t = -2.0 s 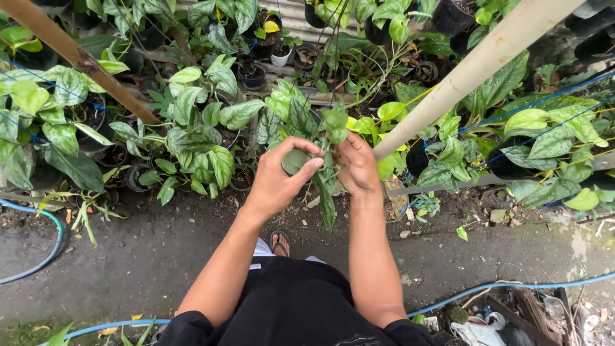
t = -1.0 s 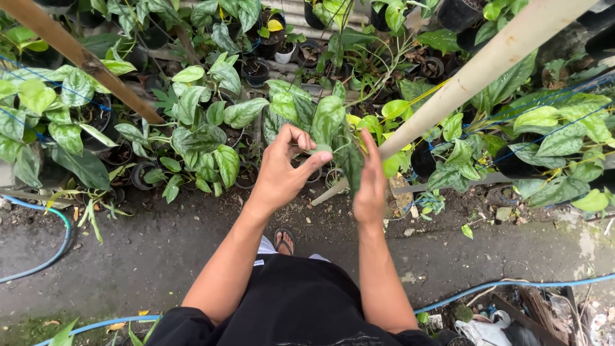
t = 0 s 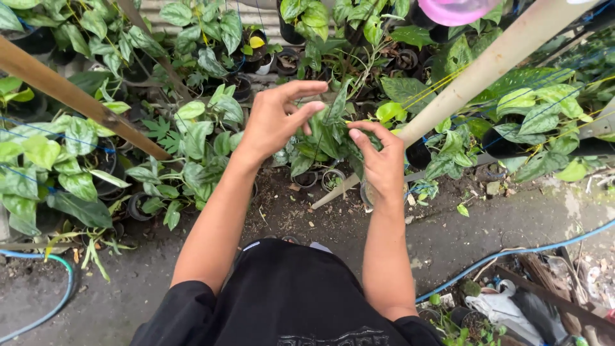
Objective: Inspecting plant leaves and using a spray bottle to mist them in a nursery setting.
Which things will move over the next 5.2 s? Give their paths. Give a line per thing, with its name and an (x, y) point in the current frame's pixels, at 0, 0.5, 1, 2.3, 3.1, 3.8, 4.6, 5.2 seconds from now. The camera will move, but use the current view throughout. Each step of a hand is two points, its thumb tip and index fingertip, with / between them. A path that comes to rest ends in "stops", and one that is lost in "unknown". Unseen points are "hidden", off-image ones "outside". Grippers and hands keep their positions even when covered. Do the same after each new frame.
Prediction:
hanging plant with silver-green leaves: (322, 136) (317, 135) (309, 134) (310, 141) (318, 148) (313, 142) stops
left hand: (319, 107)/(326, 85) (310, 124)/(310, 107) (265, 104)/(260, 96) (261, 166)/(256, 154) (283, 173)/(272, 148) (280, 172)/(273, 145) (276, 167)/(274, 145) (275, 163)/(273, 144)
right hand: (352, 128)/(348, 122) (348, 133)/(357, 115) (359, 141)/(360, 134) (357, 171)/(351, 155) (340, 168)/(345, 159) (338, 170)/(331, 170) (340, 171)/(347, 162) (340, 172)/(344, 166)

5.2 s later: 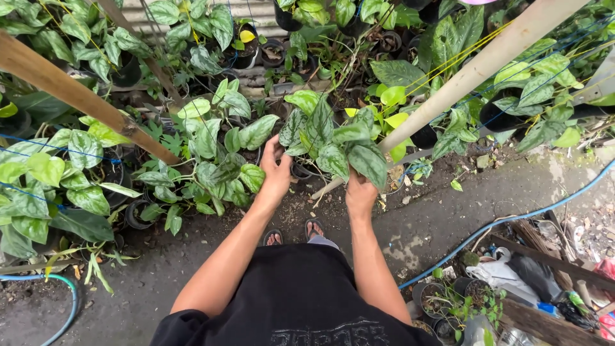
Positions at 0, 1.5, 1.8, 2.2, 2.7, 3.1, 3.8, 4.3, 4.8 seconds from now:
pink spray bottle with white trigger: (478, 1) (478, 1) outside (445, 163) (374, 221) (341, 226) (357, 221) (387, 207) (407, 217)
left hand: (284, 158)/(279, 140) (318, 156)/(285, 115) (315, 158)/(298, 133) (406, 209)/(396, 151) (294, 161)/(284, 163) (291, 147)/(285, 145) (313, 184)/(310, 175) (313, 179)/(307, 179) (367, 177)/(362, 174)
right hand: (352, 161)/(355, 155) outside outside (446, 149)/(456, 124) (364, 213)/(358, 184) (326, 219)/(327, 190) (344, 207)/(349, 188) (378, 195)/(379, 177) (403, 196)/(404, 206)

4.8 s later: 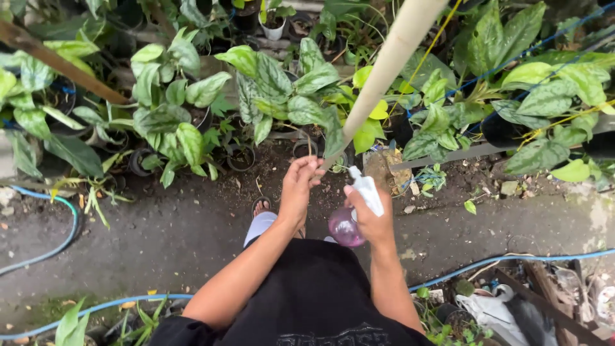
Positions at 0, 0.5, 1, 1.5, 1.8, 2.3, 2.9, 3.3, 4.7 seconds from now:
pink spray bottle with white trigger: (354, 214) (356, 220) (352, 208) (363, 223) (351, 231) (383, 195) (432, 199) (406, 199) (411, 190)
left hand: (314, 161)/(316, 158) (313, 153)/(304, 149) (302, 154)/(309, 141) (326, 176)/(328, 170) (316, 189)/(322, 184) (327, 152)/(350, 165) (372, 144)/(350, 150) (364, 156)/(354, 145) (379, 143)/(362, 131)
right hand: (343, 189)/(344, 200) (333, 206)/(337, 192) (335, 191)/(341, 176) (349, 205)/(357, 187) (337, 212)/(344, 194) (372, 178)/(374, 159) (414, 185)/(415, 172) (386, 191)/(390, 181) (397, 175)/(400, 163)

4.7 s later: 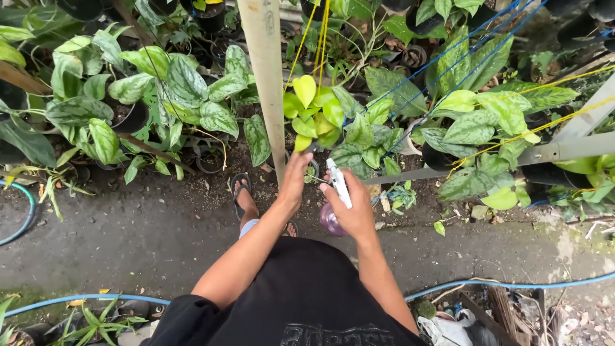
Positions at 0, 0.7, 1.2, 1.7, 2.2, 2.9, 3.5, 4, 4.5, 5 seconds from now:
pink spray bottle with white trigger: (337, 205) (332, 213) (343, 222) (338, 226) (326, 213) (304, 218) (317, 214) (353, 205) (380, 218) (374, 207)
left hand: (311, 154)/(302, 141) (304, 168)/(292, 155) (301, 167)/(307, 164) (303, 174)/(306, 168) (304, 159)/(301, 153) (249, 162)/(260, 165) (295, 169)/(302, 167) (284, 149)/(290, 165) (345, 150)/(332, 146) (322, 151)/(332, 158)
right hand: (322, 188)/(328, 176) (315, 205)/(320, 189) (326, 211)/(330, 195) (324, 206)/(336, 211) (314, 187)/(325, 197) (292, 199)/(300, 186) (302, 196)/(314, 183) (343, 186)/(353, 180) (357, 212)/(358, 193) (361, 184)/(365, 182)

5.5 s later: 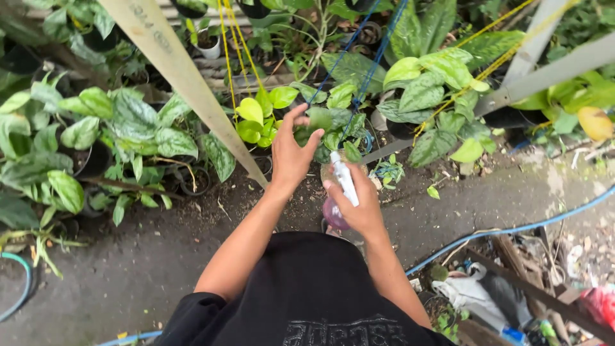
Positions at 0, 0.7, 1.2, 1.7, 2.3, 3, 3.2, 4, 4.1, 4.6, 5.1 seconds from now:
pink spray bottle with white trigger: (341, 199) (350, 206) (358, 204) (416, 200) (453, 201) (487, 219) (499, 209) (517, 195) (504, 206) (511, 194) (487, 188)
left hand: (319, 133)/(304, 106) (322, 177)/(316, 170) (308, 171)/(310, 177) (381, 186)/(378, 172) (403, 164)/(403, 148) (405, 169)/(405, 155) (417, 176)/(417, 168) (459, 142)/(459, 132) (458, 141)/(458, 132) (386, 171)/(389, 168) (425, 102)/(411, 100)
right hand: (325, 183)/(334, 170) (341, 181)/(342, 193) (337, 193)/(341, 177) (396, 191)/(401, 172) (444, 181)/(450, 188) (467, 204)/(471, 201) (491, 190)/(497, 178) (509, 171)/(510, 165) (482, 193)/(486, 181) (506, 173)/(510, 160) (466, 175)/(459, 157)

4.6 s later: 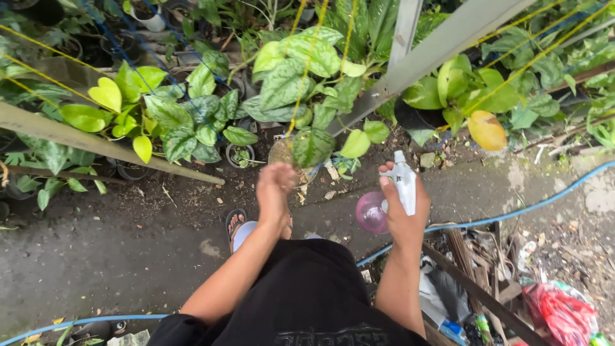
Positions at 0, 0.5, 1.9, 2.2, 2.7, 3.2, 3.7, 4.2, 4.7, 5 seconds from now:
pink spray bottle with white trigger: (385, 203) (335, 198) (305, 191) (315, 194) (324, 196) (317, 203) (287, 186) (293, 189) (338, 199) (353, 194)
hanging mottled plant with yellow strings: (300, 88) (305, 81) (313, 86) (313, 87) (309, 83) (313, 90) (310, 97) (294, 87) (297, 88) (303, 80)
left hand: (276, 169)/(283, 165) (284, 95)/(273, 91) (276, 128)/(272, 128) (278, 136)/(273, 133) (272, 121)/(264, 99) (262, 102)/(262, 95) (260, 129)/(263, 124) (256, 129)/(258, 123) (267, 141)/(273, 141) (263, 133)/(270, 126)
right hand: (382, 179)/(389, 164) (309, 184)/(313, 161) (283, 170)/(298, 154) (295, 169)/(308, 175) (312, 168)/(325, 156) (300, 180)/(311, 167) (267, 162)/(283, 158) (280, 164)/(294, 149) (326, 174)/(337, 153) (344, 164)/(348, 151)

